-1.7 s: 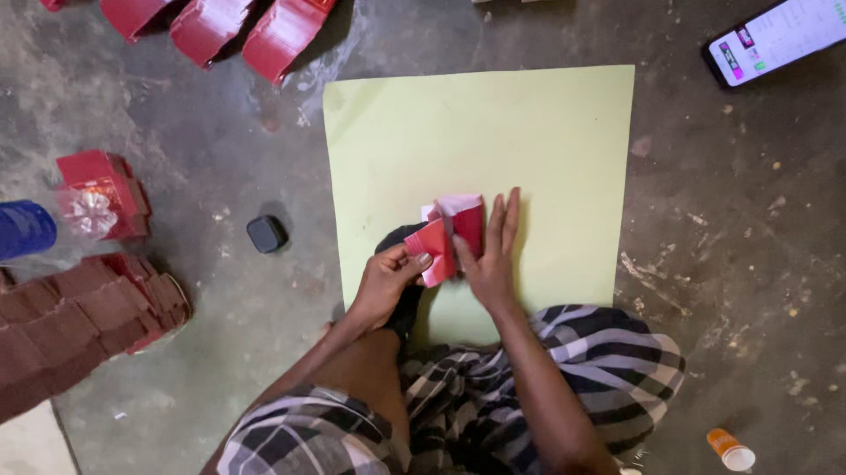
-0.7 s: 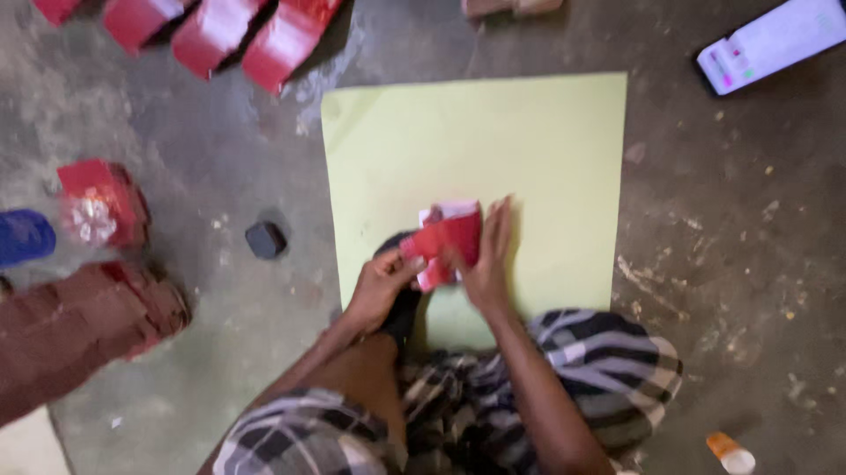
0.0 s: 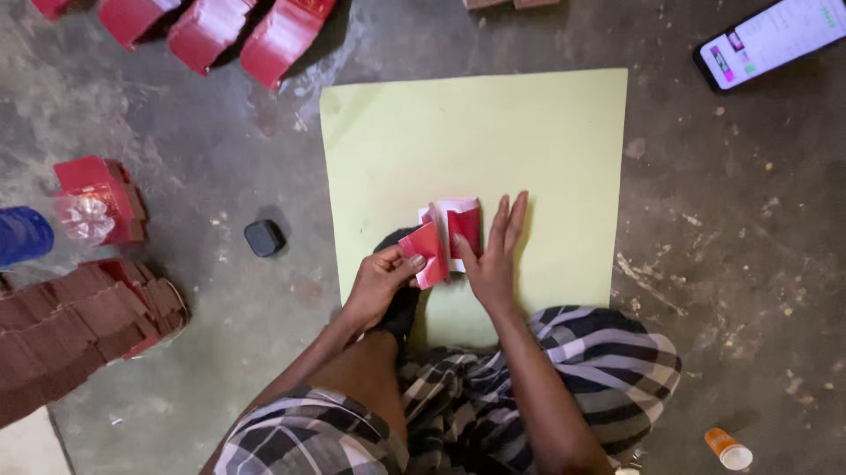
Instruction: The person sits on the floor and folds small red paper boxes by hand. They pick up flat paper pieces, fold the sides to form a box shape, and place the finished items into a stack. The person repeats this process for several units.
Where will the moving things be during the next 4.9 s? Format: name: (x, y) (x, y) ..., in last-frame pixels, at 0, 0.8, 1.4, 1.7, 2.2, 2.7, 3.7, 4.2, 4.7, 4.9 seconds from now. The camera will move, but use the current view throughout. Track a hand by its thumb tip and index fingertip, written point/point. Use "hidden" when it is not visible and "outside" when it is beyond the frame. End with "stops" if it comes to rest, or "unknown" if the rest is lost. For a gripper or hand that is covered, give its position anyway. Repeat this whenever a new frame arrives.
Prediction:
right hand: (451, 249)/(499, 207) (445, 254)/(496, 203) (456, 244)/(479, 216) (461, 290)/(466, 259) (468, 267)/(467, 245) (449, 250)/(499, 206) (442, 254)/(496, 203) stops

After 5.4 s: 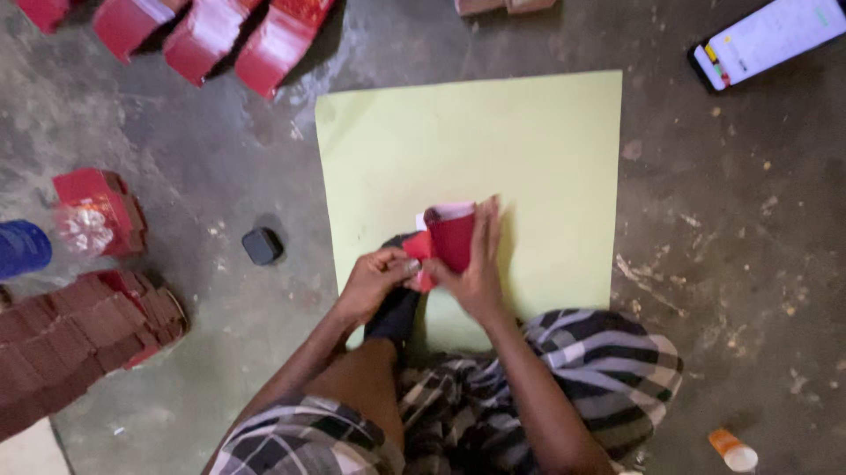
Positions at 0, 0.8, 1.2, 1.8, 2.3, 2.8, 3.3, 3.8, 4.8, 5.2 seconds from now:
small bundle of folded red-and-white box blanks: (440, 244) (448, 246) (457, 250) (453, 248) (451, 243) (458, 236) (461, 240) (464, 245) (428, 247) (431, 248)
left hand: (410, 267)/(414, 267) (446, 262)/(444, 218) (464, 274)/(473, 216) (455, 272)/(465, 227) (462, 284)/(467, 212) (460, 280)/(461, 202) (458, 275)/(456, 199) (460, 272)/(464, 195) (437, 243)/(423, 236) (431, 237)/(423, 244)
right hand: (435, 255)/(489, 204) (468, 256)/(471, 238) (475, 265)/(476, 256) (468, 271)/(471, 260) (476, 256)/(479, 248) (492, 242)/(478, 227) (483, 218)/(480, 206) (483, 207)/(472, 204) (477, 255)/(449, 263) (479, 248)/(453, 260)

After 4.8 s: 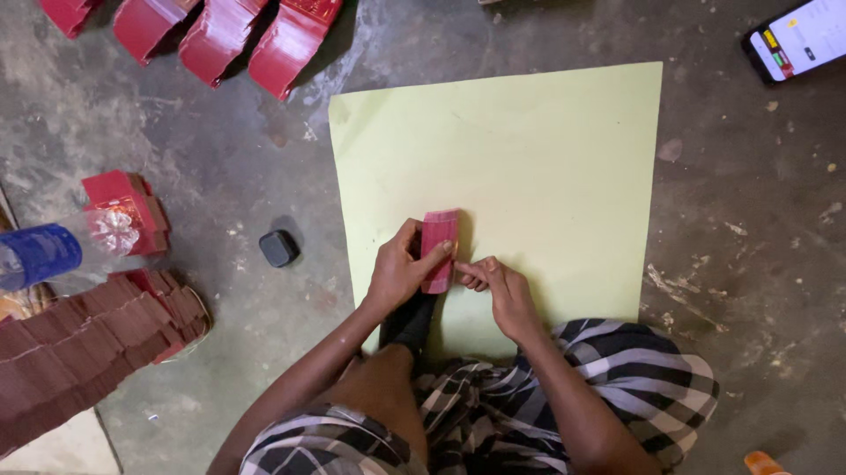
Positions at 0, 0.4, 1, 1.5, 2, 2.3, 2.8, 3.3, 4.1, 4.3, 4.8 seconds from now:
small bundle of folded red-and-white box blanks: (439, 249) (444, 250) (474, 251) (453, 163) outside outside outside outside outside stops
left hand: (449, 245)/(435, 237) (444, 238)/(435, 245) (467, 265)/(495, 231) (482, 223)/(502, 185) (401, 9)/outside outside outside outside outside (414, 85)/(403, 45) (323, 246)/(320, 228)
right hand: (491, 259)/(462, 265) (494, 251)/(466, 262) (488, 266)/(496, 245) (517, 234)/(517, 221) outside outside outside outside (694, 173)/(703, 134) (791, 144)/(784, 131) (495, 263)/(498, 248)

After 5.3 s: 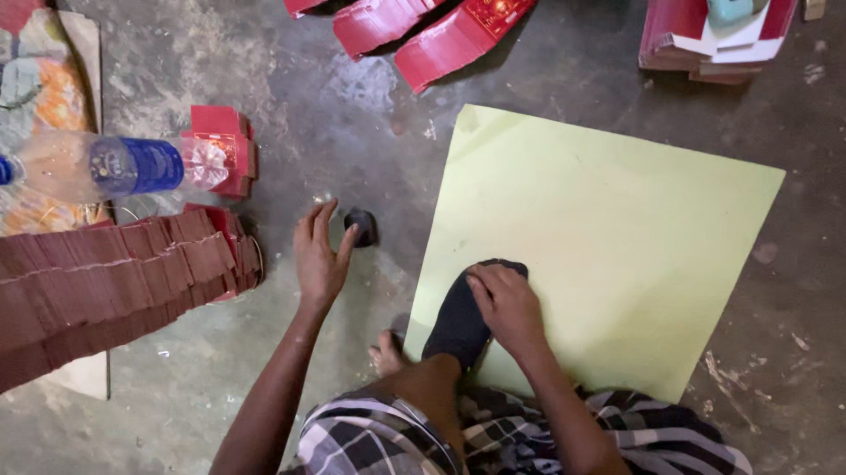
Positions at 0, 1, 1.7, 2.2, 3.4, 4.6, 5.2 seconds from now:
left hand: (351, 228)/(331, 203) (322, 238)/(316, 225) (49, 386)/outside (47, 377)/outside (46, 374)/outside outside/(8, 360) (37, 378)/outside
right hand: (472, 283)/(473, 273) (455, 262)/(459, 256) (471, 255)/(475, 248) (480, 254)/(484, 248) (486, 251)/(489, 245) (492, 245)/(494, 241) (492, 245)/(495, 241)

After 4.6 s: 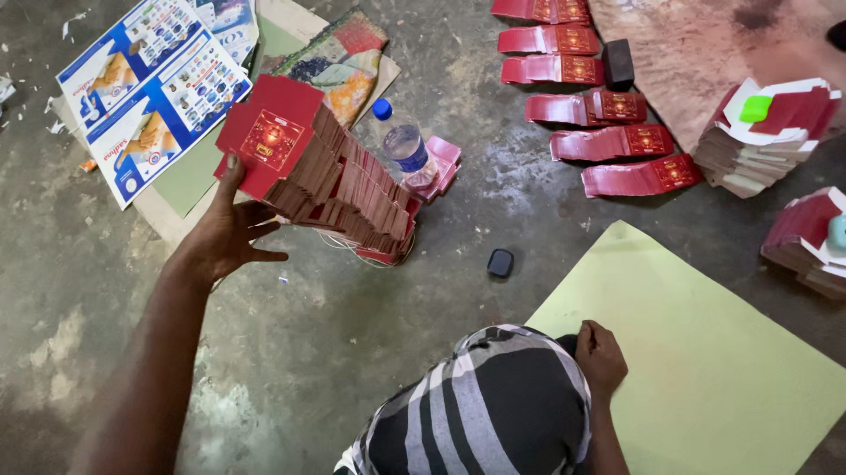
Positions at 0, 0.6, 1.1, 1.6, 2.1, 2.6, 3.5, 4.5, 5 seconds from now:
thick stack of flat red box blanks: (270, 137) (272, 136) (281, 131) (268, 137) (285, 141) (312, 132) (647, 360) (653, 327) (637, 336)
left hand: (229, 163)/(272, 203) (312, 217)/(202, 175) (316, 211)/(201, 168) (241, 198)/(209, 170) (249, 164)/(266, 187) (273, 156)/(268, 156) (620, 361)/(622, 298) (610, 306)/(616, 281) (607, 297)/(616, 283)
right hand: (587, 324)/(588, 323) (590, 323)/(590, 322) (588, 326)/(589, 324) (587, 327)/(588, 326) (586, 328)/(587, 327) (583, 334)/(585, 332) (643, 390)/(668, 378) (654, 371)/(669, 364) (682, 365)/(689, 351)

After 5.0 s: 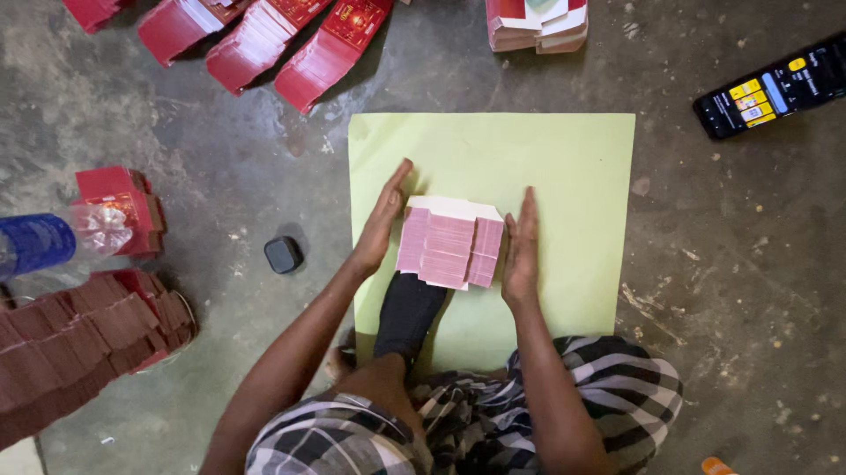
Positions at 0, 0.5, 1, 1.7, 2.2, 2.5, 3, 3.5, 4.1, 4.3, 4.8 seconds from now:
thick stack of flat red box blanks: (449, 244) (455, 223) (450, 238) (451, 240) (449, 234) (458, 231) (449, 237) (451, 244) (486, 257) (468, 225) (458, 262)
left hand: (412, 204)/(416, 172) (416, 212)/(410, 173) (419, 212)/(410, 172) (400, 190)/(424, 176) (417, 201)/(426, 179) (406, 188)/(424, 187) (413, 189)/(428, 197) (448, 239)/(456, 197) (478, 274)/(445, 204) (459, 241)/(415, 177) (452, 264)/(429, 213)
right hand: (510, 226)/(516, 191) (502, 226)/(507, 198) (497, 225)/(507, 194) (521, 217)/(521, 185) (511, 220)/(516, 189) (530, 218)/(509, 185) (470, 257)/(491, 197) (458, 266)/(487, 207) (554, 222)/(499, 197) (529, 255)/(504, 234) (477, 279)/(488, 241)

